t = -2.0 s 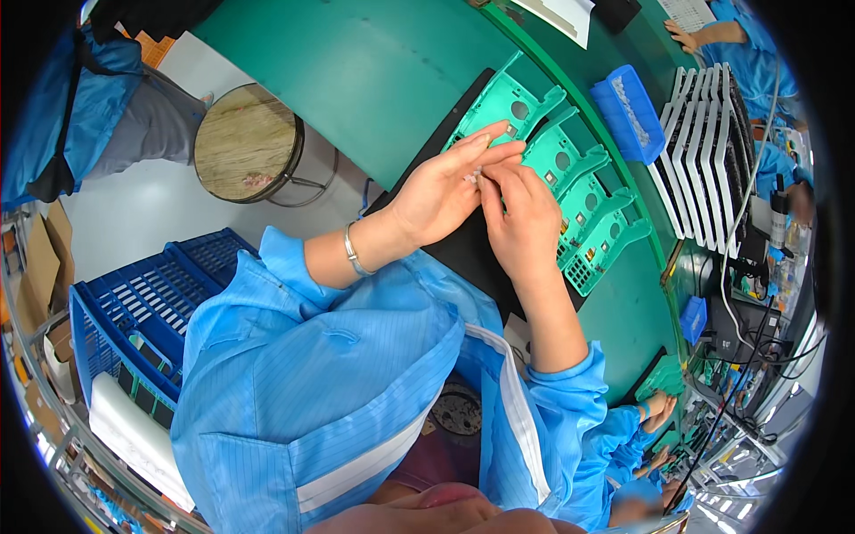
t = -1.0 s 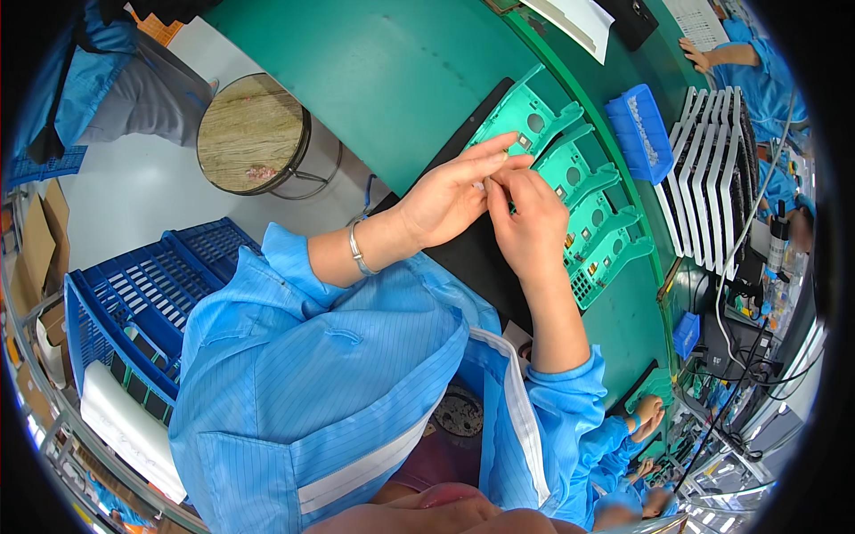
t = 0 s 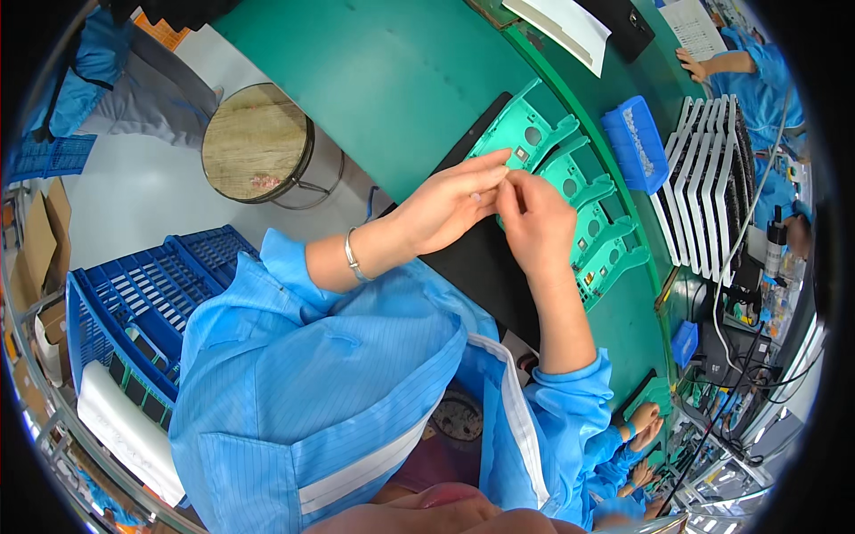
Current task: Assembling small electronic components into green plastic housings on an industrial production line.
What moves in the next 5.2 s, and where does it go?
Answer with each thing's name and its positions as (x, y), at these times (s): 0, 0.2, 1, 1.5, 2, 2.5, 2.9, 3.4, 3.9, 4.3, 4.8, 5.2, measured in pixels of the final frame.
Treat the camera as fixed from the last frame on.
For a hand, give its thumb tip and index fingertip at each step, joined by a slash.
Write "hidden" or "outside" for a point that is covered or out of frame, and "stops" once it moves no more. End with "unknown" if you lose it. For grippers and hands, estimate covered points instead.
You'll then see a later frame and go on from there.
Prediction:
black foam mat with four green housings: (514, 238) (514, 238) (514, 238) (592, 224) (632, 269) (601, 329) (647, 376) (674, 397) stops
black foam mat with four green housings: hidden hidden (416, 35) (416, 35) (416, 35) (416, 35) (416, 35) (416, 35) (416, 35) (399, 38) (523, 206) (528, 216)
left hand: (491, 169)/(512, 157) (471, 147)/(490, 138) (465, 146)/(476, 136) (497, 150)/(486, 131) (540, 167)/(531, 147) (596, 270)/(596, 253) (600, 244)/(602, 246) unknown
right hand: (507, 184)/(512, 180) (516, 144)/(516, 155) (500, 127)/(502, 137) (521, 160)/(519, 134) (648, 309)/(652, 299) (654, 368)/(659, 358) (681, 393)/(688, 387) (563, 223)/(561, 200) (474, 112)/(506, 104) (494, 94)/(499, 100) (621, 266)/(619, 258) (607, 284)/(611, 277)

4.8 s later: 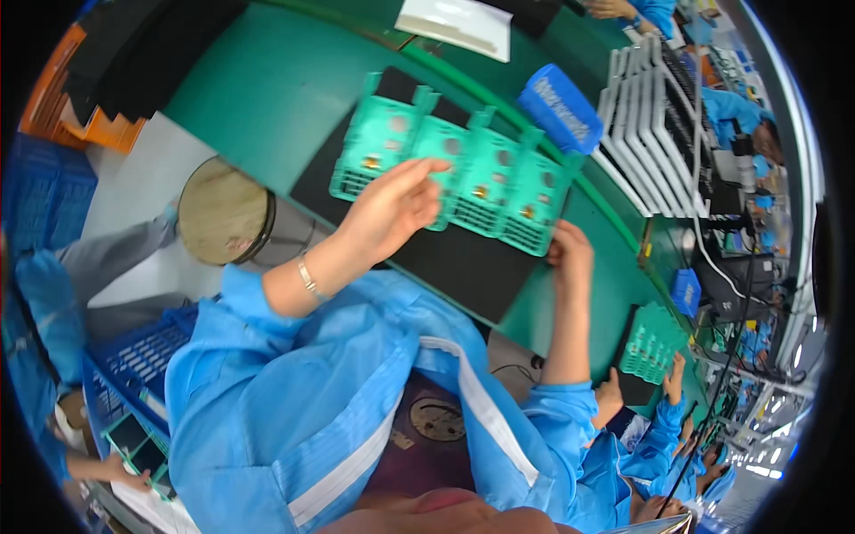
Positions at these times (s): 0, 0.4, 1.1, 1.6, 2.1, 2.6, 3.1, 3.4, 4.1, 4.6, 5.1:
handful of small translucent parts: hidden (426, 211) (460, 224) (468, 225) (483, 232) (485, 236) (481, 229) (481, 227) hidden hidden hidden
left hand: (415, 161)/(441, 163) (423, 163)/(459, 167) (462, 186)/(491, 192) (472, 197)/(493, 201) (493, 202)/(507, 203) (496, 207)/(510, 205) (488, 202)/(504, 201) (483, 198)/(503, 198) (450, 187)/(470, 186) (446, 184)/(467, 184) (440, 185)/(464, 183)
right hand: (549, 226)/(549, 219) (513, 246)/(516, 237) (466, 237)/(470, 232) (560, 211)/(558, 214) (563, 210)/(560, 210) (562, 215)/(561, 209) (556, 235)/(555, 220) (488, 243)/(493, 236) (509, 184)/(508, 192) (502, 182)/(505, 183) (501, 206)/(497, 192)

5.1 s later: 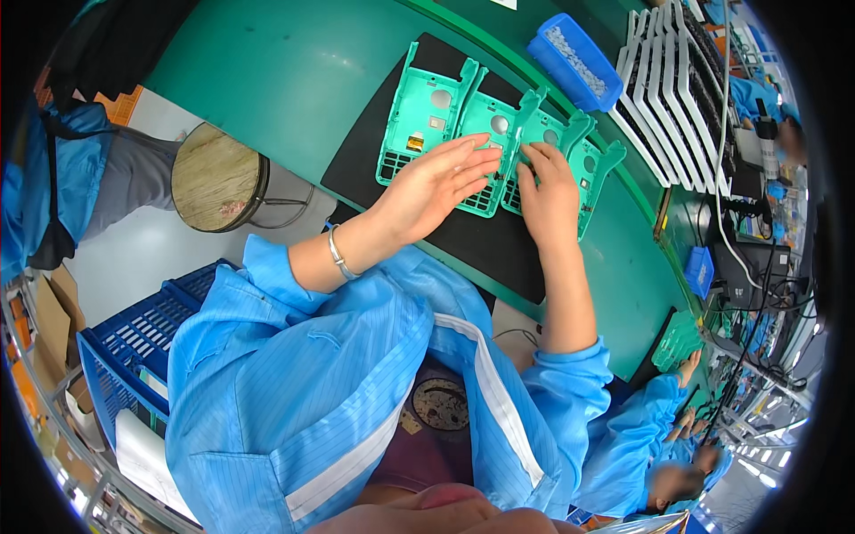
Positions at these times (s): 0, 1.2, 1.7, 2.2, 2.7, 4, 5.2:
handful of small translucent parts: hidden hidden hidden hidden hidden (550, 60) (358, 137)
left hand: (462, 141)/(488, 140) (401, 151)/(413, 117) (406, 193)/(419, 171) (414, 186)/(424, 170) (448, 206)/(462, 147) (494, 46)/(523, 61) (332, 104)/(389, 97)
right hand: (528, 168)/(524, 152) (452, 146)/(457, 147) (448, 132)/(450, 138) (451, 125)/(455, 129) (577, 55)/(579, 50) (556, 60)/(552, 51) (369, 168)/(371, 160)

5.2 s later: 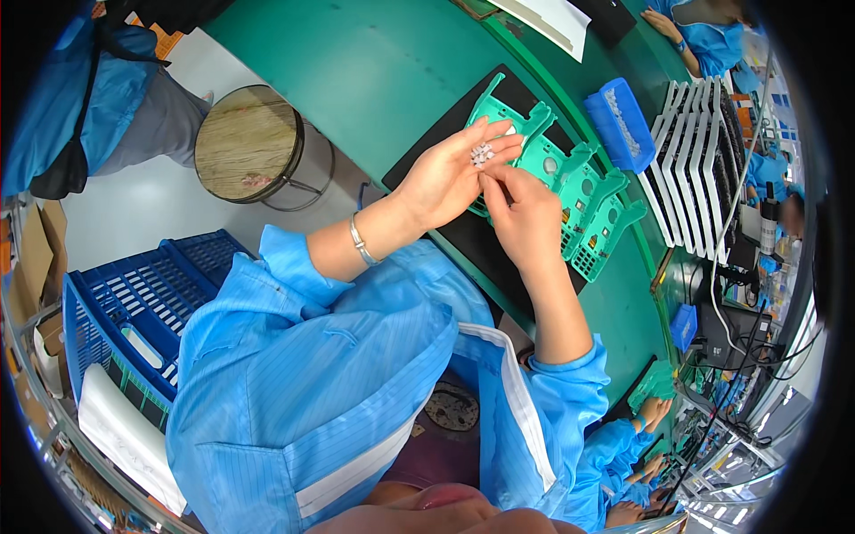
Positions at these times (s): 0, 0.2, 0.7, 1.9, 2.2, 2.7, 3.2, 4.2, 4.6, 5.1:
black foam mat with four green housings: (521, 190) (521, 190) (521, 190) (521, 190) (521, 190) (527, 191) (520, 200) (624, 344) stops
handful of small translucent parts: (481, 154) (461, 143) (441, 139) (410, 139) (418, 137) hidden hidden hidden hidden hidden
left hand: (476, 119)/(510, 128) (452, 107)/(490, 117) (430, 104)/(469, 113) (412, 108)/(435, 107) (421, 108)/(444, 107) (445, 98)/(463, 112) (500, 117)/(501, 116) (617, 221)/(617, 216) (623, 228)/(630, 222) (635, 207)/(642, 203)
right hand: (485, 184)/(489, 177) (476, 169)/(480, 162) (451, 162)/(459, 158) (467, 128)/(468, 134) (472, 129)/(472, 136) (490, 159)/(482, 129) (644, 265)/(650, 255) (682, 362)/(686, 356) (632, 305)/(638, 292) (646, 280)/(650, 267)

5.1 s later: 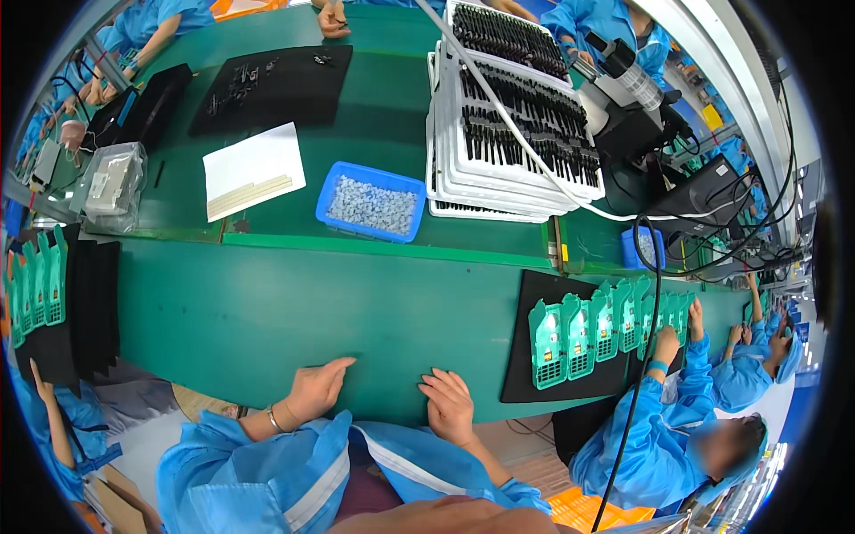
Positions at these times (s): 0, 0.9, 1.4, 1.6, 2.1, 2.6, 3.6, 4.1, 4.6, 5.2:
black foam mat with four green housings: (40, 296) (40, 296) (40, 296) (40, 296) (178, 349) (278, 384) (357, 351) stops
handful of small translucent parts: hidden hidden hidden (202, 470) (217, 473) (240, 456) (313, 438) (317, 433) (324, 434) (328, 441)
left hand: (344, 374)/(350, 361) (351, 428)/(355, 416) (237, 457)/(249, 446) (191, 462)/(200, 447) (201, 457)/(207, 448) (219, 445)/(238, 430) (291, 426)/(319, 412) (298, 424)/(322, 406) (317, 426)/(332, 410) (325, 428)/(340, 419)
right hand: (435, 395)/(424, 387) (435, 450)/(425, 444) (291, 446)/(289, 420) (224, 424)/(237, 386) (216, 389)/(218, 391) (357, 395)/(356, 393) (327, 435)/(325, 432) (330, 444)/(329, 441) (395, 396)/(402, 391) (412, 373)/(415, 374)

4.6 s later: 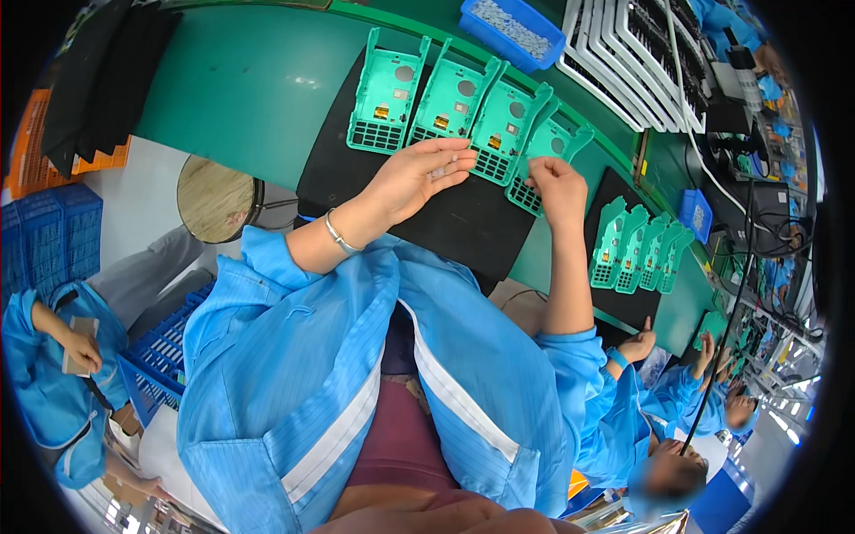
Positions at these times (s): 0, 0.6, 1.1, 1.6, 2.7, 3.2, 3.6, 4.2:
left hand: (448, 148)/(467, 142) (454, 156)/(469, 158) (445, 146)/(459, 149) (429, 140)/(442, 138) (416, 146)/(430, 150) (382, 140)/(399, 143) (376, 138)/(387, 135) (359, 137)/(373, 139)
right hand: (532, 162)/(532, 166) (546, 153)/(544, 160) (547, 163)/(544, 150) (526, 168)/(524, 149) (446, 158)/(447, 153) (481, 115)/(480, 118) (472, 118)/(476, 117) (441, 135)/(443, 124)

